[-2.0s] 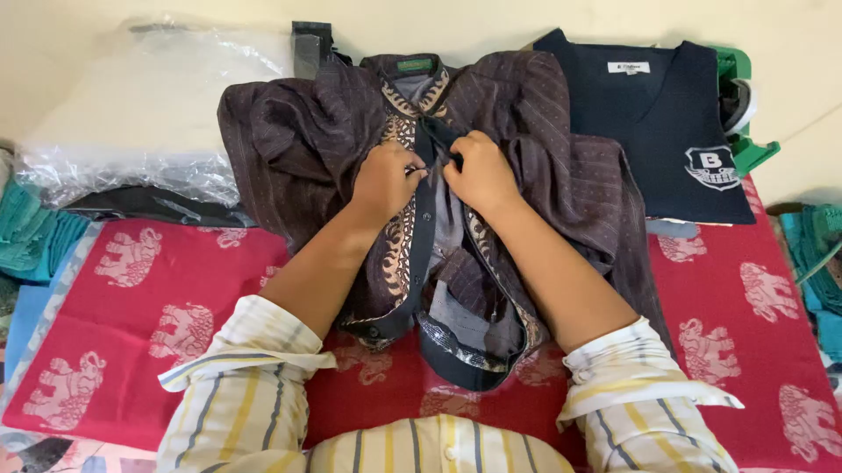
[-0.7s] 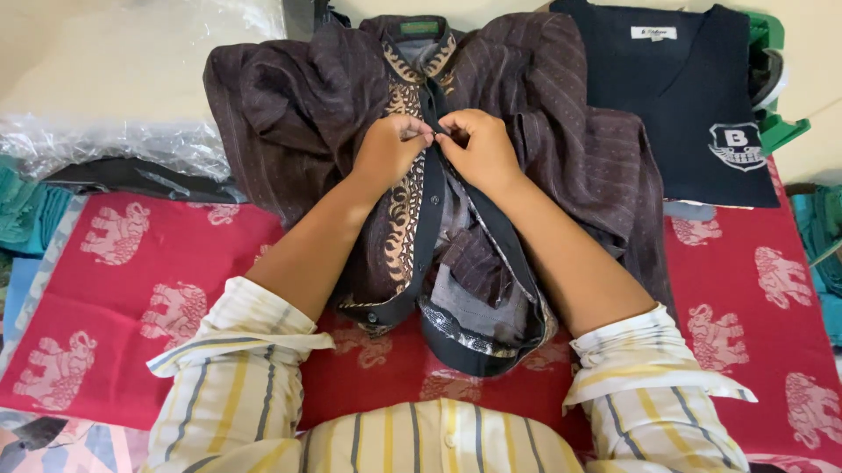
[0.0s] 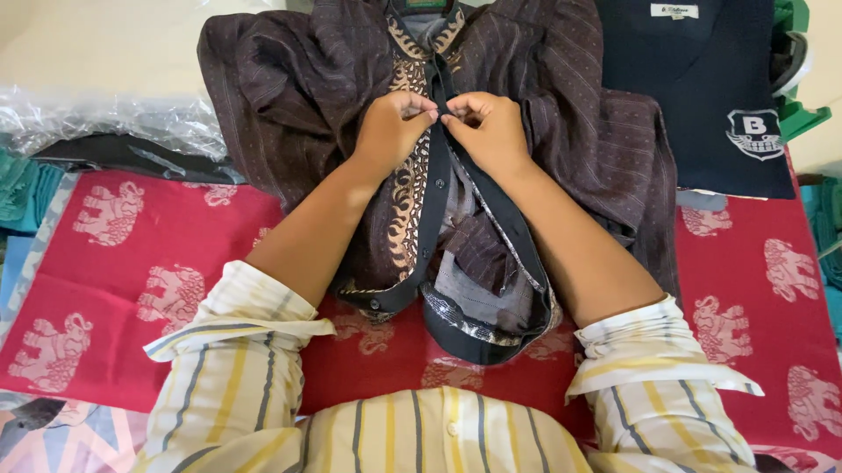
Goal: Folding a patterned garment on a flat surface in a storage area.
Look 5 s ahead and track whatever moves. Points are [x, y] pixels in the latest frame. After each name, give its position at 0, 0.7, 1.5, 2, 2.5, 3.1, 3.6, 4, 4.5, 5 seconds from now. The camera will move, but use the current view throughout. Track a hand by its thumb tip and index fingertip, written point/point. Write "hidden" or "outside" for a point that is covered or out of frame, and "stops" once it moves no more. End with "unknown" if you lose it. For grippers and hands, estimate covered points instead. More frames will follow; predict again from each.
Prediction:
left hand: [432, 115]/[435, 107] [432, 119]/[435, 110] [432, 116]/[429, 109] [433, 99]/[421, 99] [425, 101]/[411, 71] [441, 181]/[441, 175] [453, 192]/[448, 183] [445, 185]/[451, 183] [445, 182]/[452, 179] [448, 178]/[445, 172]
right hand: [448, 119]/[447, 107] [445, 130]/[443, 115] [447, 115]/[443, 112] [440, 185]/[471, 177] [474, 187]/[474, 187] [474, 177]/[473, 171] [467, 181]/[460, 176] [466, 186]/[457, 178] stops

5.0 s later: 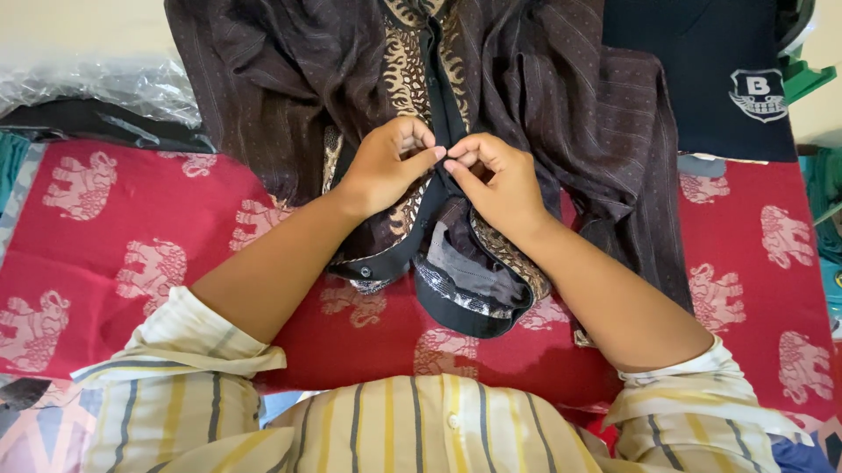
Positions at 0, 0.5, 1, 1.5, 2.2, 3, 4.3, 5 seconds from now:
left hand: [438, 153]/[434, 146] [438, 157]/[433, 148] [435, 152]/[431, 139] [407, 93]/[423, 98] [409, 184]/[403, 178] [443, 166]/[447, 158] [449, 171]/[449, 161] [441, 157]/[441, 148]
right hand: [453, 163]/[452, 155] [455, 156]/[454, 156] [461, 149]/[450, 153] [476, 195]/[482, 196] [463, 184]/[463, 174] [462, 170]/[463, 168] [458, 177]/[461, 164] [462, 163]/[459, 158]

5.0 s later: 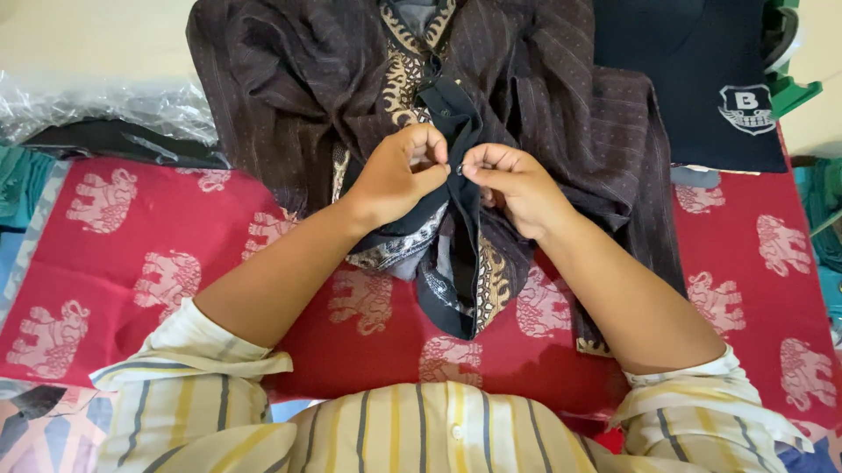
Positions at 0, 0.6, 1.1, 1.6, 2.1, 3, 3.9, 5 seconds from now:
dark brown striped shirt with gold embroidery: [441, 139] [443, 137] [444, 127] [464, 124] [435, 155] [435, 110] [441, 119] [441, 128]
left hand: [446, 167]/[446, 159] [442, 153]/[455, 144] [445, 169]/[444, 141] [422, 165]/[396, 170] [380, 162]/[356, 105] [405, 85]/[396, 27] [420, 300]/[404, 275] [441, 171]/[437, 155]
right hand: [466, 172]/[463, 168] [465, 220]/[467, 164] [535, 136]/[512, 124] [599, 130]/[573, 79] [510, 146]/[506, 101] [492, 33]/outside [536, 230]/[547, 237] [484, 143]/[479, 138]

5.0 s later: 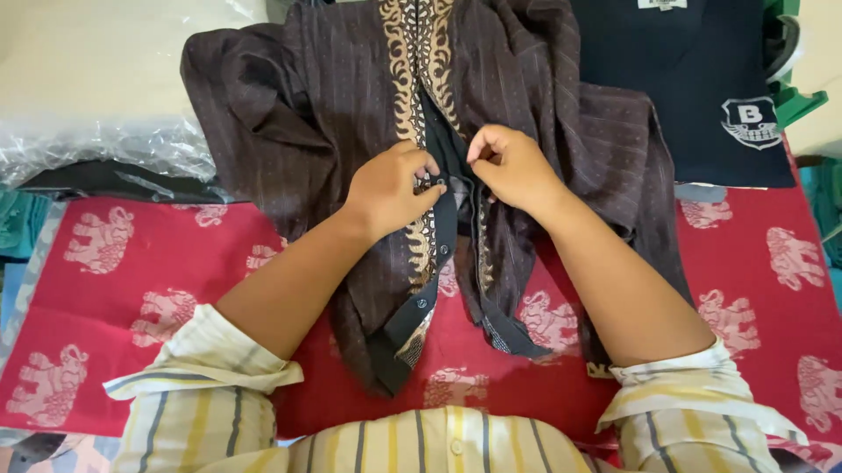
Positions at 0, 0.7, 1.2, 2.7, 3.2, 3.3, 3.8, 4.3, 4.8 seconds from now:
left hand: [436, 194]/[432, 178] [439, 179]/[441, 169] [436, 175]/[441, 164] [437, 164]/[430, 156] [433, 154]/[420, 142] [436, 156]/[424, 145] [428, 250]/[426, 233] [438, 252]/[435, 242] [422, 232]/[417, 215]
right hand: [478, 164]/[472, 159] [464, 165]/[469, 158] [452, 169]/[452, 162] [452, 167]/[450, 161] [449, 239]/[464, 220] [457, 240]/[465, 233] [459, 231]/[460, 218] [453, 233]/[459, 226] [503, 184]/[509, 178]

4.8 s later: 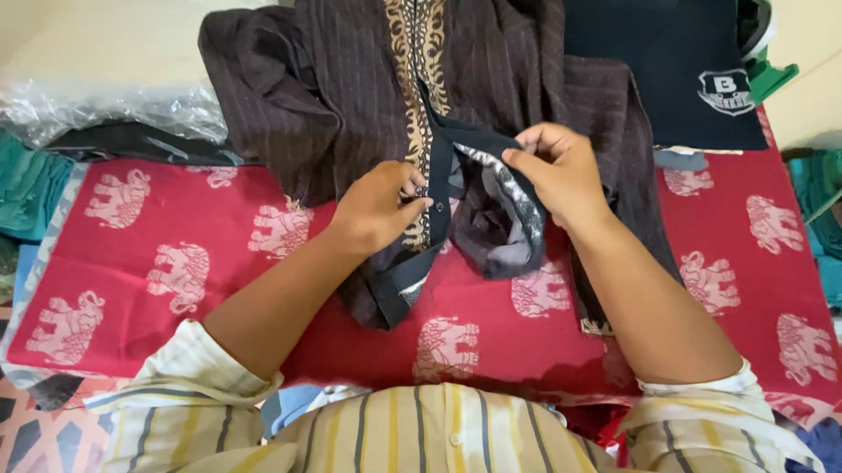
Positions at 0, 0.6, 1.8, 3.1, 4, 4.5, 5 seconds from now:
left hand: [424, 204]/[419, 187] [437, 211]/[438, 201] [442, 205]/[441, 195] [451, 213]/[443, 203] [435, 191]/[435, 184] [436, 155]/[432, 150] [427, 218]/[441, 168]
right hand: [504, 155]/[510, 149] [464, 202]/[470, 193] [456, 202]/[452, 194] [455, 206]/[453, 195] [460, 192]/[459, 187] [462, 240]/[453, 204] [487, 240]/[478, 245]

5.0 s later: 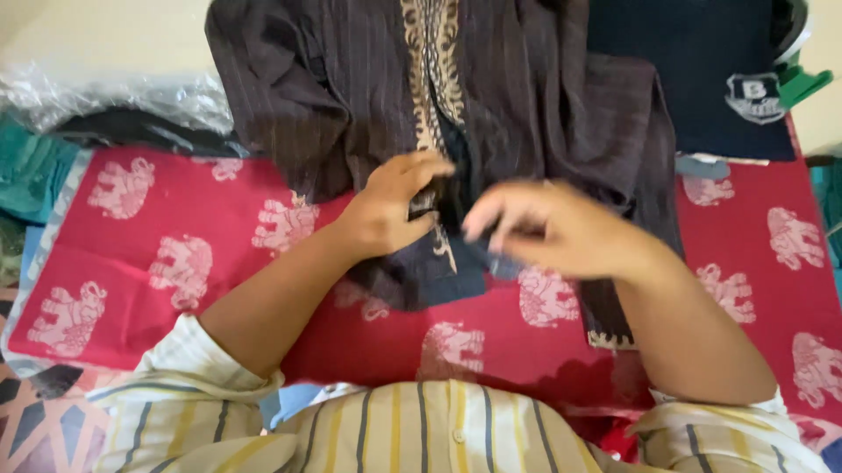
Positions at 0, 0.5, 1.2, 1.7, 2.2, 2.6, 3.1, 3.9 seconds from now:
dark brown striped shirt with gold embroidery: [447, 125] [445, 136] [436, 169] [420, 182] [355, 202] [353, 208] [483, 81] [457, 158]
left hand: [435, 216]/[452, 164] [478, 317]/[486, 312] [429, 164]/[432, 147] [390, 112]/[380, 97] [181, 76]/[207, 25] [228, 87]/[245, 90] [226, 73]/[230, 43] [269, 89]/[272, 80]
right hand: [499, 243]/[490, 248] [509, 207]/[501, 189] [542, 22]/[550, 21] [434, 246]/[415, 217] [434, 212]/[434, 167] [400, 288]/[377, 253] outside [644, 147]/[623, 116]

